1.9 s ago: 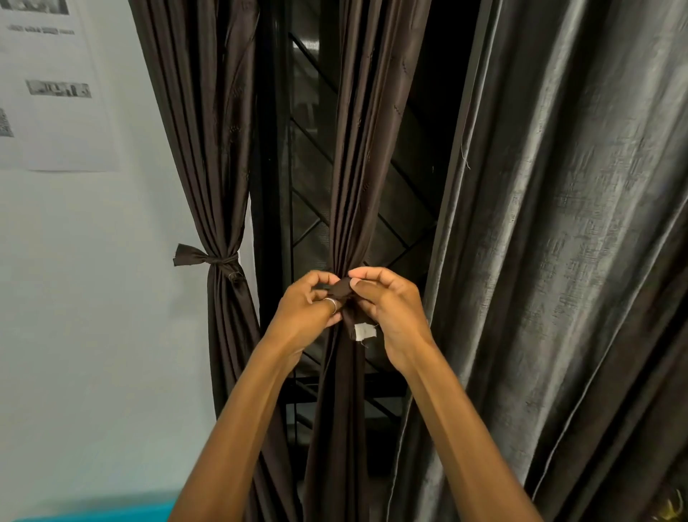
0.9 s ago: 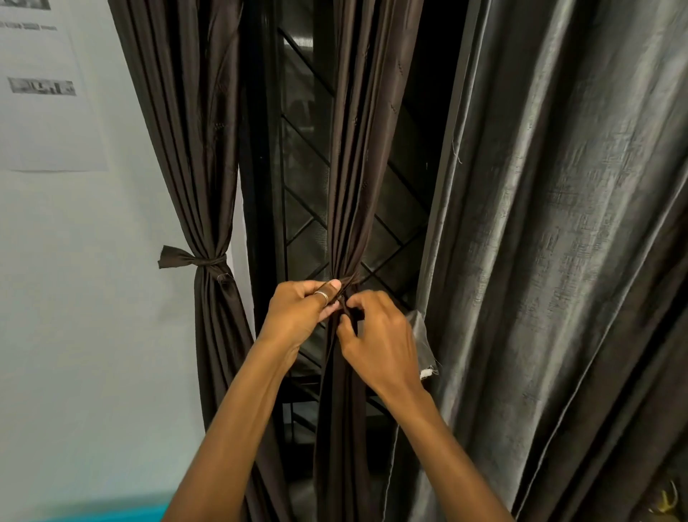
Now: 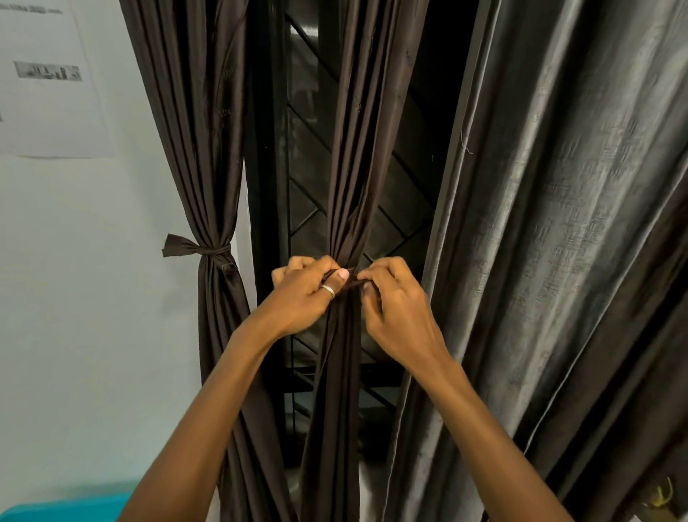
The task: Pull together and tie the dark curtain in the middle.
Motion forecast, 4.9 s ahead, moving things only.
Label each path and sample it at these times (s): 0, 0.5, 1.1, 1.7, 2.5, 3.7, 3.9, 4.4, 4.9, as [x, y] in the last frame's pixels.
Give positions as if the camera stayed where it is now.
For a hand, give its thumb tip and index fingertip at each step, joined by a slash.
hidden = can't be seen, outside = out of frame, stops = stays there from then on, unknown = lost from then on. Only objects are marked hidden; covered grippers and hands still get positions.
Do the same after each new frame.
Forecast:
dark brown curtain: [348, 242] [351, 232] [348, 235] [347, 236] [356, 237] [355, 243] [353, 245] [373, 244] [373, 244]
dark brown curtain tie: [353, 280] [344, 265] [349, 273] [347, 274] [354, 278] [355, 269] [353, 269] [367, 262] [379, 260]
left hand: [342, 274]/[339, 288] [342, 279]/[350, 289] [346, 267]/[347, 280] [344, 270]/[339, 283] [353, 262]/[352, 272] [326, 270]/[329, 261] [325, 269]/[327, 261] [321, 253]/[320, 243] [363, 312]/[369, 314]
right hand: [367, 284]/[360, 273] [352, 257]/[353, 239] [348, 289]/[346, 260] [349, 286]/[345, 275] [349, 288]/[357, 284] [390, 272]/[399, 272] [385, 270]/[394, 270] [387, 274]/[395, 261] [434, 302]/[435, 293]

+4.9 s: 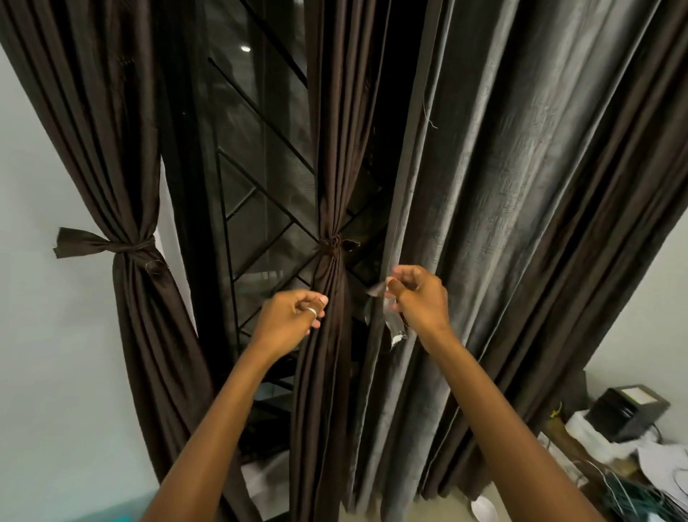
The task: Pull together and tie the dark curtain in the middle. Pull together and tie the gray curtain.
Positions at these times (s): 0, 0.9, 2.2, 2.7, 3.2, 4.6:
gray textured curtain: [468, 231] [493, 251] [476, 245] [481, 245] [486, 245] [501, 245]
left hand: [323, 299]/[329, 301] [416, 280]/[380, 288] [384, 310]/[395, 323] [389, 288]/[396, 314] [381, 288]/[383, 317] [429, 283]/[410, 316]
right hand: [393, 280]/[393, 271] [432, 301]/[436, 292] [389, 318]/[383, 290] [393, 315]/[385, 288] [492, 280]/[526, 270] [407, 306]/[400, 304]

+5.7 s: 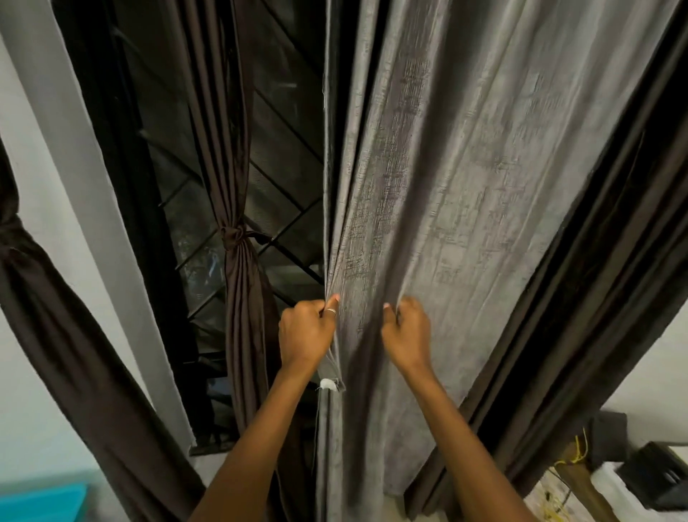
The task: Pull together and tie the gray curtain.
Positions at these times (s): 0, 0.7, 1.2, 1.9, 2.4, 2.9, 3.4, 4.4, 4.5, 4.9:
gray textured curtain: [419, 253] [433, 259] [431, 257] [395, 258] [375, 260] [380, 261] [380, 264] [386, 265] stops
gray curtain tie: [331, 368] [343, 384] [341, 379] [347, 379] [348, 383] [337, 378] [354, 370] [350, 330] [350, 325] [358, 345]
left hand: [337, 297]/[318, 332] [374, 304]/[348, 337] [346, 302]/[335, 334] [350, 304]/[339, 336] [359, 308]/[348, 338] [366, 313]/[371, 321] [344, 311]/[358, 313] [320, 318]/[311, 295] [331, 322]/[322, 291] [357, 322]/[323, 305]
right hand: [390, 306]/[396, 321] [343, 326]/[340, 336] [402, 336]/[420, 298] [423, 310]/[420, 319] [353, 327]/[354, 299] [344, 353]/[351, 310] [361, 340]/[360, 309] [367, 345]/[364, 315] stops

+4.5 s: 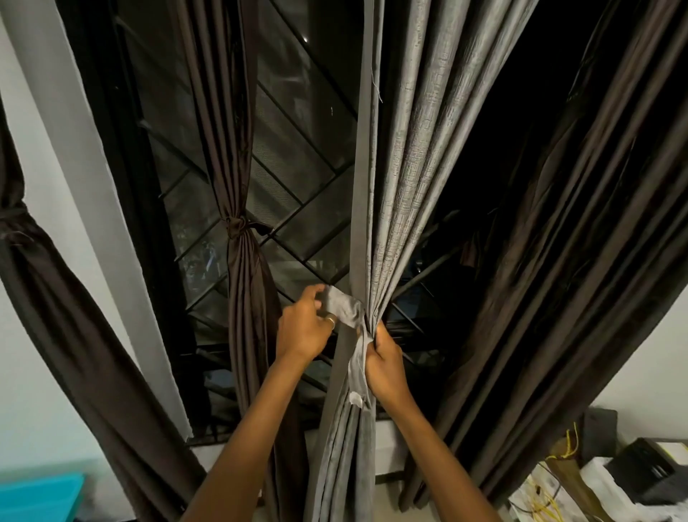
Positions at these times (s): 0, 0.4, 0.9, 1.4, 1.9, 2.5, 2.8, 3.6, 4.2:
gray curtain tie: [348, 316] [357, 336] [354, 374] [328, 377] [302, 381] [294, 378] [298, 380] [301, 387] [308, 390]
left hand: [329, 315]/[320, 284] [354, 315]/[322, 298] [378, 298]/[371, 335] [363, 301]/[355, 323] [370, 315]/[342, 340] [357, 309]/[328, 330] [361, 310]/[330, 331] [364, 312]/[333, 337] [365, 311]/[336, 339]
right hand: [364, 338]/[360, 308] [363, 338]/[358, 309] [361, 336]/[355, 313] [342, 352]/[348, 312] [394, 284]/[388, 284] [384, 294]/[371, 297] [386, 290]/[374, 303] [385, 313]/[383, 316] [389, 313]/[379, 287]

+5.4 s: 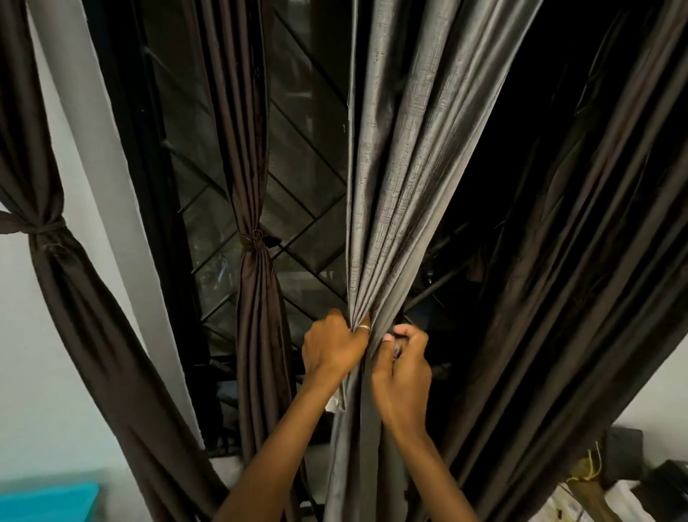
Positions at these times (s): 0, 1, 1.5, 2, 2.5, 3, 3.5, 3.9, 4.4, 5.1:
gray curtain tie: [393, 347] [359, 346] [363, 354] [361, 347] [363, 341] [372, 338] [378, 326] [375, 318] [364, 327] [373, 327]
left hand: [365, 312]/[343, 329] [353, 325]/[354, 321] [352, 338]/[359, 335] [369, 349]/[362, 359] [359, 335]/[341, 362] [370, 321]/[367, 335] [364, 324]/[371, 314] [368, 329]/[371, 336] [368, 324]/[376, 320] [374, 313]/[362, 332]
right hand: [387, 338]/[392, 333] [367, 337]/[363, 314] [373, 337]/[366, 323] [369, 328]/[364, 324] [355, 363]/[370, 358] [363, 373]/[355, 363] [386, 340]/[391, 319] [386, 311]/[386, 307] [376, 345]/[367, 308] [359, 347]/[376, 312]

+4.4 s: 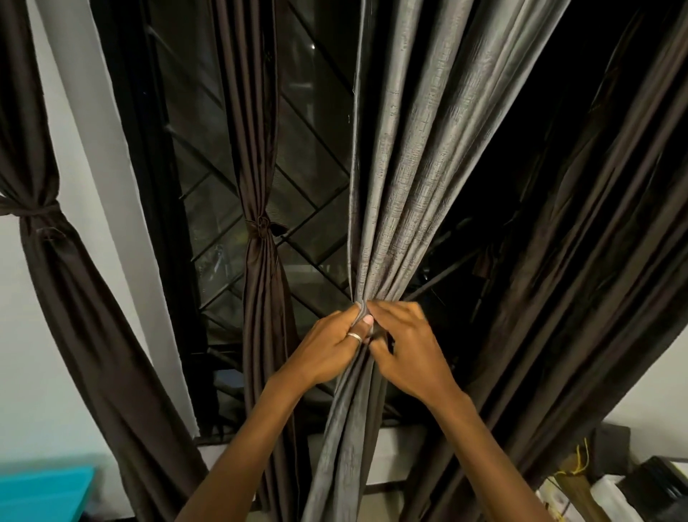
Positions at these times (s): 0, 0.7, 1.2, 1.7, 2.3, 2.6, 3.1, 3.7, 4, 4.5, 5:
gray curtain tie: [364, 317] [374, 318] [376, 319] [376, 321] [376, 318] [375, 320] [376, 321] [375, 319] [373, 318] [376, 316] [380, 301]
left hand: [369, 315]/[377, 312] [375, 304]/[363, 322] [369, 303]/[367, 324] [366, 315]/[372, 310] [366, 318]/[366, 312] [364, 318]/[371, 313] [362, 315]/[363, 309] [343, 313]/[344, 306] [345, 313]/[347, 307] [354, 314]/[356, 309] [354, 340]/[354, 331]
right hand: [377, 336]/[369, 299] [359, 338]/[377, 303] [375, 333]/[384, 317] [377, 335]/[382, 330] [378, 328]/[380, 324] [382, 327]/[381, 323] [395, 325]/[391, 327] [413, 319]/[410, 326] [412, 320]/[410, 328] [408, 327]/[407, 332] [415, 344]/[413, 340]

